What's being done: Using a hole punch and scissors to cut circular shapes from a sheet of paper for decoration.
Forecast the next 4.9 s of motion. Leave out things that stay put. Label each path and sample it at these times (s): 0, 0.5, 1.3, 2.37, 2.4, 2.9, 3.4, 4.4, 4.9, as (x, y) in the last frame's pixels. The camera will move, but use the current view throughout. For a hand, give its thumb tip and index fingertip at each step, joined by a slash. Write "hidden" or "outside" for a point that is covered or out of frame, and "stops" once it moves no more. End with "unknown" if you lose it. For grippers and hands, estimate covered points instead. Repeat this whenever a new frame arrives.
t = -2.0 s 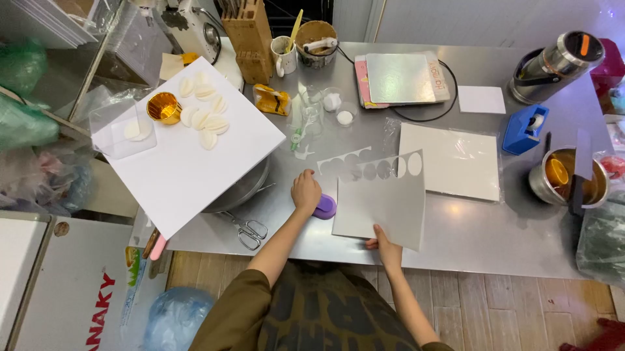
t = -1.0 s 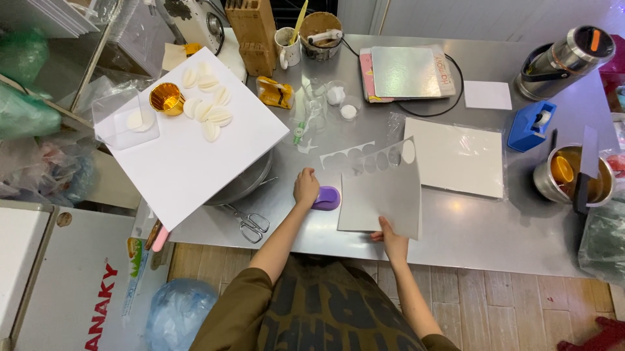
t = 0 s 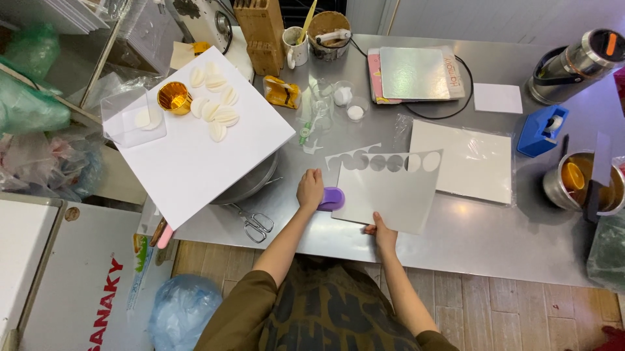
purple circle hole punch: (331, 199) (330, 199) (321, 185) (338, 200) (342, 198) (326, 186) (308, 179) (293, 178) (294, 177)
white paper sheet with punched circular holes: (387, 190) (377, 187) (431, 209) (445, 211) (446, 210) (437, 209) (435, 211) (436, 215) (436, 216)
left hand: (318, 170)/(316, 174) (318, 171)/(318, 176) (310, 176)/(319, 172) (338, 198)/(336, 192) (341, 202)/(338, 196) (333, 203)/(333, 197) (325, 194)/(326, 184) (316, 183)/(314, 175) (330, 175)/(326, 171)
right hand: (374, 212)/(373, 217) (368, 209)/(365, 213) (410, 222)/(410, 223) (414, 217)/(408, 219) (413, 217)/(408, 219) (408, 217)/(402, 219) (407, 220)/(403, 222) (408, 225)/(404, 226) (408, 226)/(405, 227)

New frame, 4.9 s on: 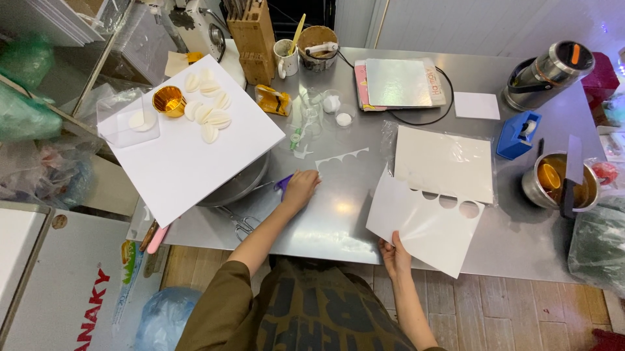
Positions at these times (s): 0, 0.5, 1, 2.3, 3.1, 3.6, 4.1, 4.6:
purple circle hole punch: (284, 184) (296, 192) (298, 194) (325, 191) (325, 202) (315, 201) stops
white paper sheet with punched circular holes: (423, 220) (423, 222) (417, 218) (414, 218) (391, 207) (430, 214) stops
left hand: (319, 182)/(316, 178) (298, 163)/(289, 157) (300, 187)/(301, 188) (330, 208)/(319, 176) (327, 196)/(321, 180) (341, 170)/(359, 170) (353, 181)/(362, 176) (356, 186)/(362, 187)
right hand: (397, 231)/(393, 231) (397, 233)/(393, 235) (392, 229)/(388, 230) (391, 231)/(388, 233) (383, 230)/(379, 237) (394, 231)/(390, 232) (395, 232)/(385, 238) (393, 235)/(384, 240)

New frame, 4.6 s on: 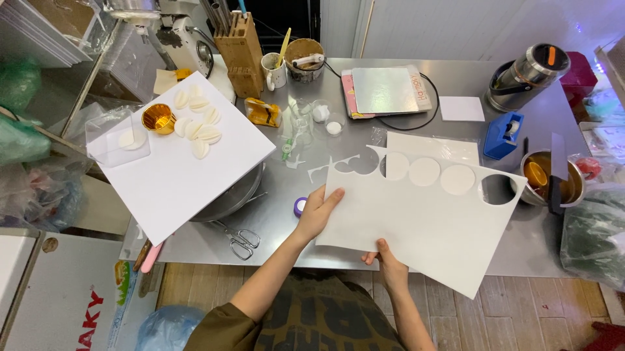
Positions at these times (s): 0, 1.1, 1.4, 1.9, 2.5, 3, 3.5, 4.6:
white paper sheet with punched circular holes: (416, 214) (376, 220) (357, 212) (357, 209) (354, 207) (351, 213) stops
left hand: (341, 191)/(347, 192) (310, 188)/(306, 187) (309, 186)/(304, 188) (305, 186)/(302, 189) (302, 185)/(301, 188) (300, 182)/(295, 180) (300, 180)/(297, 179) (301, 189)/(300, 189)
right hand: (381, 238)/(372, 244) (372, 242)/(371, 246) (360, 236)/(358, 240) (358, 232)/(354, 249) (347, 231)/(347, 238) (343, 236)/(340, 247) (344, 238)/(341, 253) (346, 238)/(342, 256)

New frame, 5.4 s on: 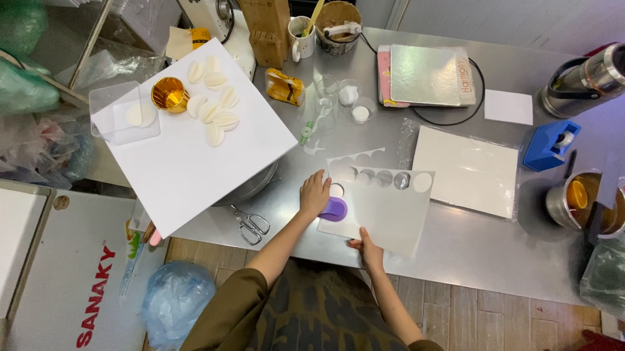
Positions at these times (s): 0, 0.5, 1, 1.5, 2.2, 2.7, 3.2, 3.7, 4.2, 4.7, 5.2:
purple circle hole punch: (333, 209) (336, 208) (333, 206) (333, 204) (326, 201) (328, 198) (335, 192) (342, 182) (335, 198) (325, 228) (322, 226)
white paper sheet with punched circular holes: (377, 207) (377, 209) (388, 206) (394, 200) (377, 203) (379, 204) (375, 203) (382, 210) (383, 199) (393, 210) (398, 219)
left hand: (329, 180)/(323, 171) (323, 190)/(326, 177) (332, 186)/(326, 176) (324, 182)/(324, 181) (304, 188)/(313, 188) (316, 185)/(314, 189) (326, 190)/(326, 181) (339, 197)/(341, 192) (337, 201)/(340, 194) (321, 223)/(330, 201) (335, 202)/(326, 199)
right hand: (363, 227)/(358, 234) (365, 232)/(357, 243) (368, 223)/(359, 235) (368, 213)/(365, 218) (354, 215)/(339, 220) (355, 216)/(339, 222) (353, 216)/(336, 223) (354, 217)/(341, 220) (355, 215)/(342, 218) (372, 223)/(365, 221) (380, 232)/(374, 233)

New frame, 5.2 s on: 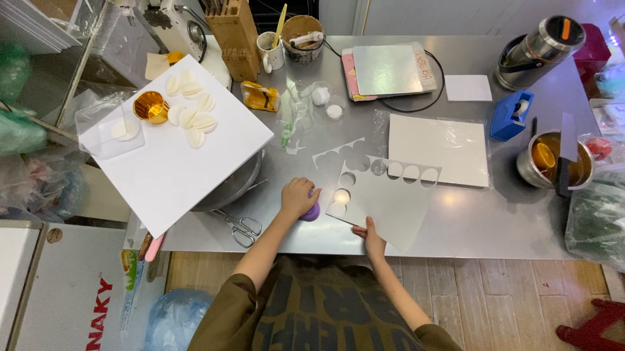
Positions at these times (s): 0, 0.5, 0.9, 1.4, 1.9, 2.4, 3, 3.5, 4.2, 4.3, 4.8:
purple circle hole punch: (310, 209) (318, 197) (310, 203) (310, 203) (310, 203) (310, 203) (315, 197) (311, 194) stops
white paper sheet with punched circular holes: (385, 202) (421, 203) (413, 192) (368, 182) (368, 180) (366, 179) (377, 185) (345, 186) (336, 200) (337, 203) (339, 209)
left hand: (322, 193)/(314, 191) (318, 182)/(314, 180) (364, 197)/(364, 203) (328, 177)/(328, 172) (343, 181)/(346, 181) (331, 183)/(336, 180) (314, 169)/(309, 165) (309, 169)/(298, 169) (296, 167)/(279, 159) stops
right hand: (369, 216)/(365, 220) (388, 212)/(382, 212) (372, 205)/(364, 204) (389, 245)/(383, 222) (375, 227)/(379, 221) (365, 234)/(368, 228) (372, 222)/(376, 222) (351, 222)/(352, 228) (339, 236)/(342, 235) (341, 240)/(345, 242) (342, 245)/(346, 244)

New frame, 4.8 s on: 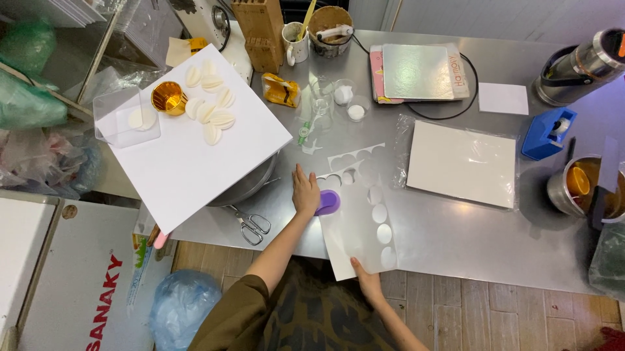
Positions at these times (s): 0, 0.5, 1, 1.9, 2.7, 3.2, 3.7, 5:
purple circle hole punch: (327, 202) (327, 201) (327, 206) (336, 197) stops
white paper sheet with punched circular holes: (353, 220) (354, 225) (355, 226) (357, 201) (355, 202) (357, 203) (355, 201) (352, 184)
left hand: (313, 173)/(296, 164) (320, 176)/(305, 169) (310, 187)/(306, 177) (322, 168)/(309, 160) (322, 168)/(312, 161) (319, 173)/(317, 166) (322, 173)/(312, 161) (326, 169)/(312, 162)
right hand: (353, 259)/(356, 257) (352, 259)/(359, 259) (355, 259)/(359, 258) (349, 237)/(354, 238) (349, 236)/(355, 237) (350, 237)/(355, 236) (348, 235)/(356, 236) (343, 218)/(342, 223)

